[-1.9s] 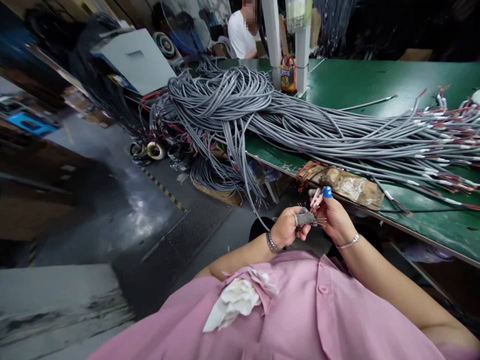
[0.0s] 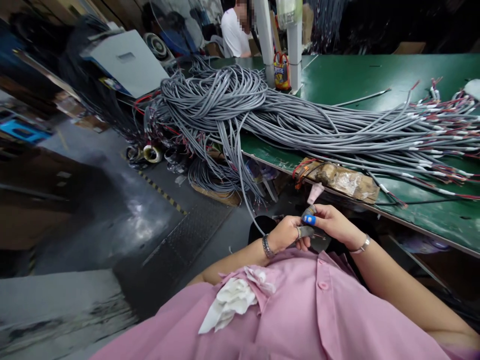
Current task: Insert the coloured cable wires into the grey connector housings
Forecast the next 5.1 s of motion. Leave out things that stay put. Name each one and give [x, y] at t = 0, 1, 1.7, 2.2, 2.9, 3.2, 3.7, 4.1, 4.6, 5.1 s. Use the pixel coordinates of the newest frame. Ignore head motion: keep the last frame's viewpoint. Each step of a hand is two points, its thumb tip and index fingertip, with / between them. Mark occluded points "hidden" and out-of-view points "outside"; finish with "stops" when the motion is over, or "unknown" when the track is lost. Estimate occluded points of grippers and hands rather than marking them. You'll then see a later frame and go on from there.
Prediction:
left hand: [316, 229]/[310, 238] [301, 218]/[302, 224] [302, 219]/[300, 226] [301, 218]/[299, 225] [300, 217]/[301, 225] [298, 217]/[297, 223] [297, 216]/[296, 222] [296, 213]/[296, 220] [292, 212]/[294, 217] [297, 217]/[297, 223]
right hand: [309, 219]/[308, 221] [307, 214]/[309, 217] [300, 214]/[303, 216] [302, 214]/[303, 216] [302, 213]/[306, 218] [305, 212]/[305, 215] [304, 214]/[305, 217] [304, 215]/[305, 217] [301, 224]/[305, 227] [306, 216]/[308, 216]

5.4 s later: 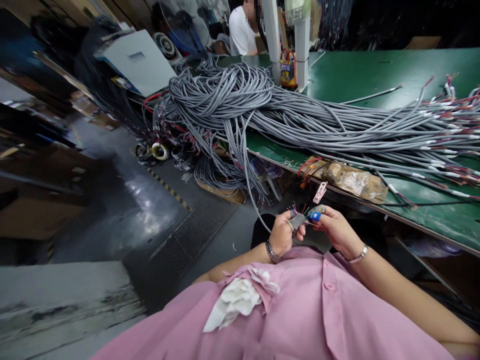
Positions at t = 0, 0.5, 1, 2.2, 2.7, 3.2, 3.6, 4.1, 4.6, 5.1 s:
left hand: [304, 218]/[303, 223] [305, 219]/[303, 225] [305, 216]/[303, 223] [312, 210]/[310, 216] [310, 212]/[307, 218] [312, 208]/[309, 214] [310, 210]/[308, 217] [317, 225]/[312, 231] [310, 215]/[309, 224] [315, 210]/[312, 219]
right hand: [312, 216]/[314, 216] [317, 213]/[317, 214] [314, 216]/[316, 219] [333, 182]/[319, 191] [328, 187]/[319, 194] [330, 184]/[318, 191] [336, 185]/[319, 193] [311, 217]/[313, 218] [328, 192]/[317, 201] [330, 183]/[316, 193]

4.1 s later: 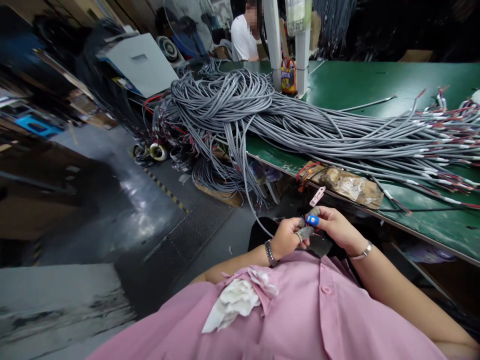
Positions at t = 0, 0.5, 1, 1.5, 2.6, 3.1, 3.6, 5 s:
left hand: [314, 229]/[309, 235] [307, 219]/[307, 227] [313, 213]/[310, 223] [310, 217]/[308, 226] [308, 214]/[305, 218] [316, 233]/[311, 236] [309, 220]/[306, 226] [311, 213]/[311, 221]
right hand: [308, 221]/[311, 222] [325, 196]/[314, 205] [327, 188]/[314, 197] [334, 188]/[316, 198] [332, 189]/[317, 199] [310, 220]/[311, 223] [313, 219]/[315, 223] [330, 190]/[317, 197]

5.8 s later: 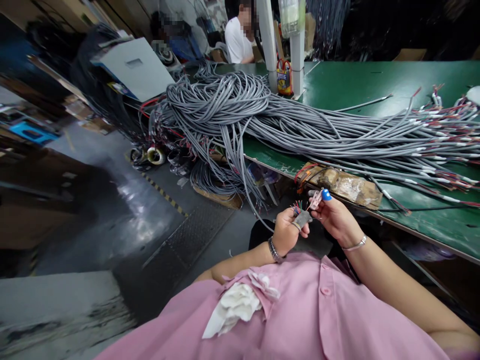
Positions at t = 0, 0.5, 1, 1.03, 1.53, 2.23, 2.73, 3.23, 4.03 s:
grey cable with coloured wires: [259, 218] [258, 219] [258, 218] [258, 218] [259, 207] [259, 207] hidden hidden hidden
left hand: [308, 213]/[306, 220] [305, 216]/[302, 223] [304, 220]/[305, 221] [305, 221]/[306, 223] [305, 222]/[305, 217] [310, 225]/[311, 220] [301, 239]/[307, 229] [288, 180]/[293, 171] [306, 144]/[308, 141]
right hand: [323, 193]/[316, 197] [330, 197]/[315, 205] [311, 217]/[312, 220] [311, 217]/[311, 219] [321, 196]/[317, 205] [328, 190]/[314, 199] [336, 212]/[328, 213] [395, 195]/[389, 193] [396, 195]/[384, 194]

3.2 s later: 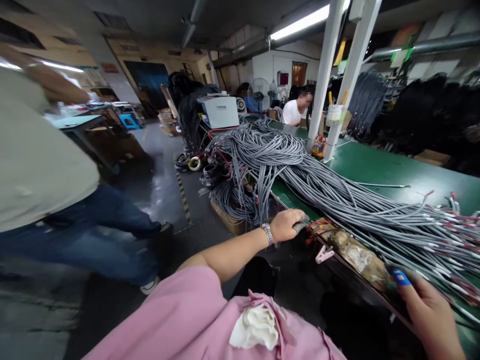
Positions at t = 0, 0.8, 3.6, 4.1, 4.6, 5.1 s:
bunch of grey cables: [263, 195] [263, 195] [300, 238] [331, 278] [287, 221] [277, 257]
left hand: [301, 226]/[308, 220] [324, 203]/[325, 201] [300, 254]/[304, 246] [330, 304]/[347, 297] [298, 245]/[300, 253] [279, 293]/[282, 286]
right hand: [397, 279]/[392, 276] [396, 278]/[386, 274] [386, 287]/[390, 295] unknown

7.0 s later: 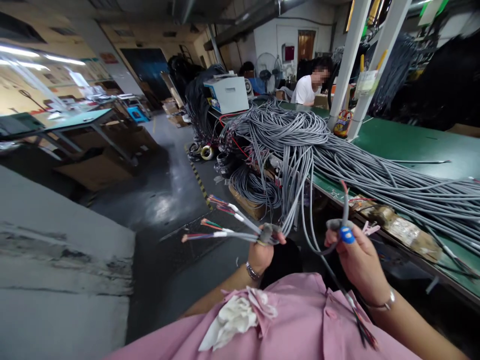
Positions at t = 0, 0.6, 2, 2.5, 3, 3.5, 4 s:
bunch of grey cables: hidden [260, 234] [227, 227] [230, 231] [234, 239] [242, 241] [256, 267]
grey cable with coloured wires: [344, 220] [424, 258] [301, 210] [296, 205] [295, 198] [297, 229] [303, 245]
right hand: [344, 232]/[332, 227] [424, 268]/[418, 276] [298, 198]/[299, 193] [295, 192]/[294, 196] [291, 187]/[293, 187] [294, 221]/[294, 216] [300, 229]/[299, 233]

